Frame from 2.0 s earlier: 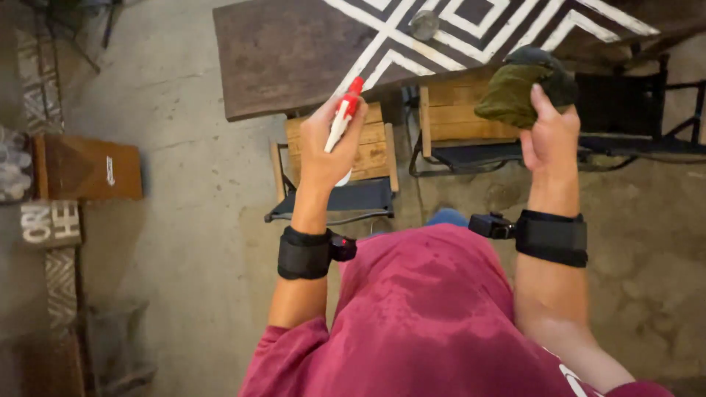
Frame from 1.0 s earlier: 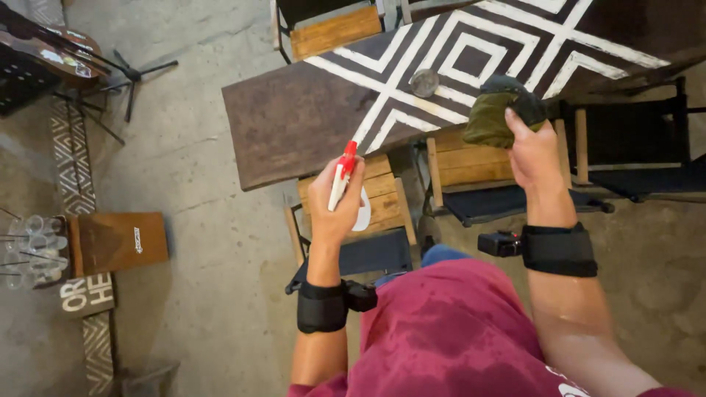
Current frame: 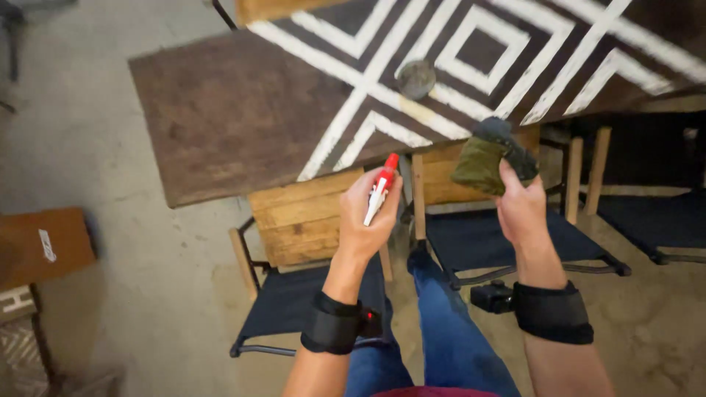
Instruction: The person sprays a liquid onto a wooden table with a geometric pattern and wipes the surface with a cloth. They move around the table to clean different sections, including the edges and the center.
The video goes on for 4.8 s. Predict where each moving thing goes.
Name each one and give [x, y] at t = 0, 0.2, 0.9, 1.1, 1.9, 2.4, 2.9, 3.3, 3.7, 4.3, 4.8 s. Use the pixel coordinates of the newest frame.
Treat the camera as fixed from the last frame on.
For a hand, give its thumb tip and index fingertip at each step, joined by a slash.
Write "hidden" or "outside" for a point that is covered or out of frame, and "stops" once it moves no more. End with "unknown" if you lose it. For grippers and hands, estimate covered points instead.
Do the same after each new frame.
white spray bottle with red nozzle: [379, 193] [393, 170] [407, 127] [402, 128] [427, 100] [468, 47] [451, 71] [431, 102] [432, 131] [429, 132] [400, 149]
olive green and gray cloth: [492, 158] [470, 147] [427, 114] [412, 103] [442, 79] [486, 29] [470, 49] [460, 102] [512, 125] [521, 91] [414, 80]
round gray metal ashtray: [416, 78] [416, 78] [416, 78] [416, 78] [465, 60] [504, 45] [513, 39] [513, 39] hidden hidden hidden
left hand: [399, 182]/[391, 173] [414, 158]/[403, 148] [420, 120]/[413, 116] [414, 120]/[406, 115] [439, 94]/[431, 88] [480, 41]/[475, 35] [466, 66]/[462, 59] [445, 95]/[439, 88] [444, 127]/[436, 125] [443, 128]/[430, 131] [415, 139]/[406, 137]
right hand: [503, 162]/[501, 148] [481, 152]/[478, 147] [433, 103]/[422, 106] [421, 99]/[449, 76] [449, 78]/[481, 44] [489, 57]/[523, 32] [487, 49]/[500, 41] [456, 116]/[450, 101] [524, 121]/[523, 109] [508, 99]/[519, 89] [402, 103]/[400, 81]

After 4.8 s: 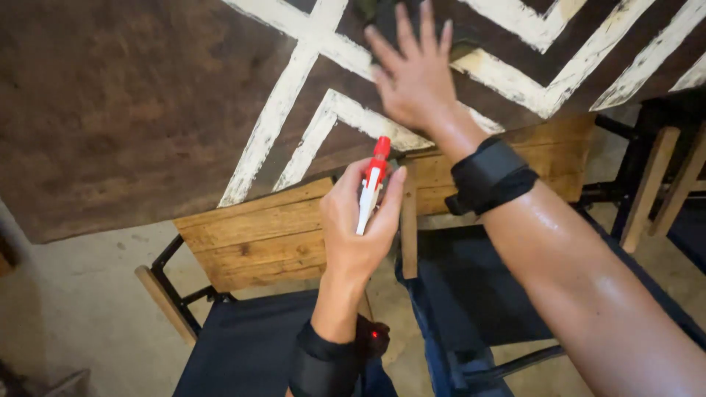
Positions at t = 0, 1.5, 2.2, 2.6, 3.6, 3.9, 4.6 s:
white spray bottle with red nozzle: [371, 190] [357, 200] [422, 191] [381, 217] [407, 201] [369, 236] outside
olive green and gray cloth: [403, 22] [487, 36] [574, 79] [466, 62] [564, 63] [497, 87] outside
left hand: [402, 170]/[383, 163] [389, 183]/[372, 170] [447, 187]/[423, 185] [412, 206]/[392, 196] [439, 195]/[420, 185] [400, 224]/[382, 214] outside
right hand: [382, 67]/[377, 24] [476, 79]/[488, 37] [583, 74]/[592, 50] [425, 98]/[439, 49] [522, 96]/[563, 62] [443, 135]/[486, 95] outside

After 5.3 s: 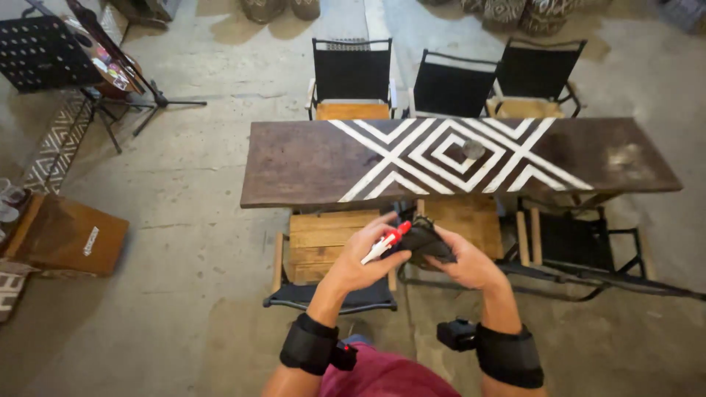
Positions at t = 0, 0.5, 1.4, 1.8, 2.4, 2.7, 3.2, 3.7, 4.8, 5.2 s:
white spray bottle with red nozzle: [383, 245] [396, 292] [220, 238] [231, 225] [308, 178] [337, 169] [354, 154] [356, 161] [331, 150] [333, 149]
olive green and gray cloth: [426, 243] [442, 272] [385, 238] [367, 227] [407, 184] [402, 181] [393, 172] [392, 168] [363, 154] [388, 154]
left hand: [406, 253]/[400, 231] [425, 299]/[415, 286] [240, 232]/[241, 223] [247, 219]/[249, 211] [321, 172]/[320, 168] [349, 161]/[345, 159] [364, 150]/[357, 150] [364, 157]/[358, 162] [339, 145]/[334, 141] [341, 144]/[335, 140]
right hand: [426, 257]/[420, 228] [437, 279]/[435, 254] [398, 231]/[396, 220] [379, 219]/[377, 211] [413, 180]/[413, 172] [410, 172]/[406, 168] [398, 170]/[399, 166] [395, 165]/[398, 161] [353, 162]/[355, 149] [383, 161]/[389, 150]

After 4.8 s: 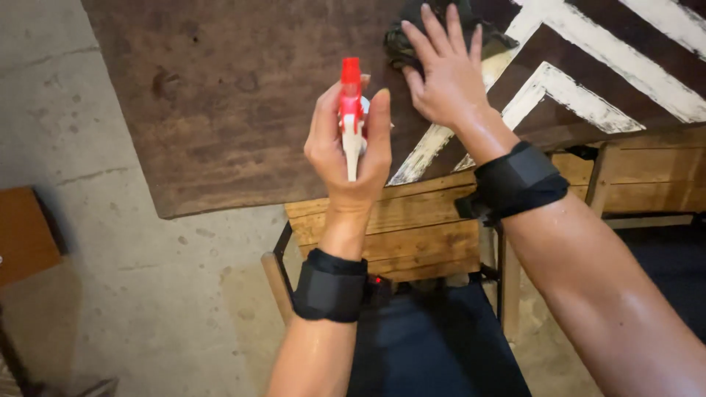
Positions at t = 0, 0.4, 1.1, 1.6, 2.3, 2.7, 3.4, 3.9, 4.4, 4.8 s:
white spray bottle with red nozzle: [351, 119] [353, 101] [356, 102] [352, 99] [354, 102] [356, 94] [438, 197] [410, 210] [387, 225] [426, 234]
olive green and gray cloth: [439, 35] [518, 16] [431, 42] [480, 30] [555, 15] [445, 61] [599, 111] [545, 79] [392, 125] [554, 92]
left hand: [379, 92]/[354, 75] [383, 72]/[356, 60] [377, 74]/[352, 61] [372, 75]/[349, 52] [374, 72]/[358, 53] [379, 70]/[360, 50] [468, 192]/[443, 184] [439, 204]/[414, 191] [415, 211]/[397, 203] [457, 224]/[435, 215]
right hand: [408, 68]/[413, 17] [496, 44]/outside [407, 80]/[411, 29] [457, 94]/[450, 45] [514, 48]/[543, 0] [447, 94]/[443, 56] [606, 106]/[618, 83] [498, 100]/[527, 53] [388, 170]/[362, 131] [522, 127]/[545, 86]

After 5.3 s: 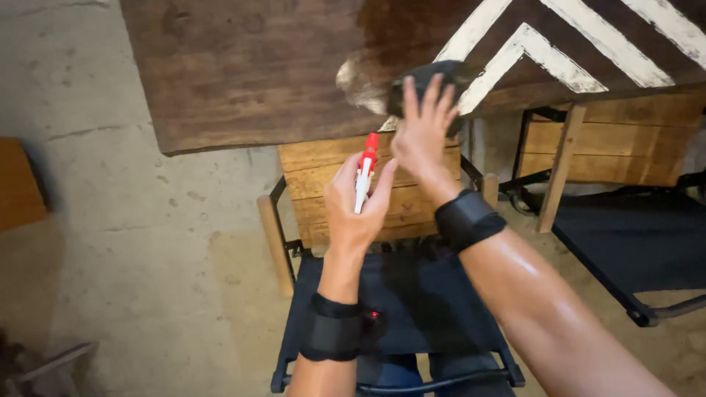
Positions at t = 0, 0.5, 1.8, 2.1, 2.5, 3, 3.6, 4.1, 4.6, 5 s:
white spray bottle with red nozzle: [365, 175] [327, 320] hidden hidden outside hidden hidden hidden outside [72, 79]
olive green and gray cloth: [428, 94] [428, 152] outside outside outside outside outside outside [106, 233] [251, 171]
left hand: [393, 165]/[376, 159] [374, 300]/[345, 283] unknown
right hand: [406, 124]/[411, 79] [463, 154]/[452, 116] outside outside outside unknown

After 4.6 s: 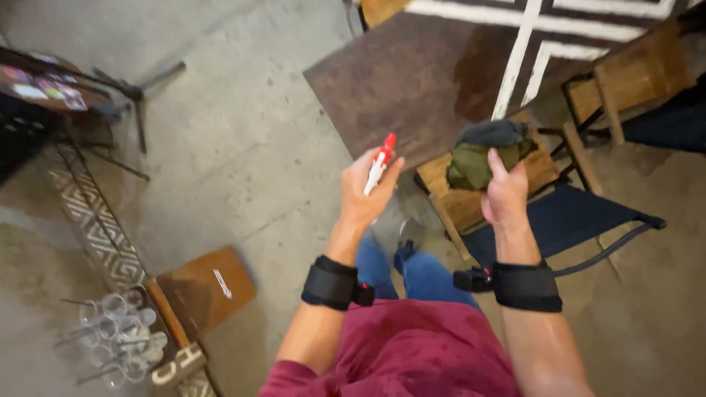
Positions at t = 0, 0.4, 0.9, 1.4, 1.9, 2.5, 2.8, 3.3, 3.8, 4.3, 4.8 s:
white spray bottle with red nozzle: [379, 167] [404, 141] [407, 135] [376, 146] [378, 140] [359, 147] [358, 144] [358, 148] [385, 159] [405, 158] [423, 168]
olive green and gray cloth: [488, 154] [472, 153] [467, 128] [449, 100] [408, 102] [420, 93] [382, 112] [387, 112] [458, 102] [414, 131] [484, 134]
left hand: [401, 166]/[393, 160] [421, 137]/[408, 135] [423, 134]/[407, 140] [392, 139]/[382, 139] [393, 133]/[384, 134] [373, 138]/[366, 139] [370, 135]/[362, 133] [371, 139]/[363, 136] [397, 153]/[390, 151] [419, 152]/[412, 150] [435, 165]/[426, 162]
right hand: [493, 155]/[495, 138] [474, 148]/[479, 137] [466, 129]/[471, 121] [427, 106]/[436, 83] [403, 115]/[397, 96] [405, 100]/[410, 79] [374, 130]/[366, 107] [385, 129]/[376, 107] [454, 116]/[459, 95] [423, 145]/[415, 130] [491, 129]/[485, 122]

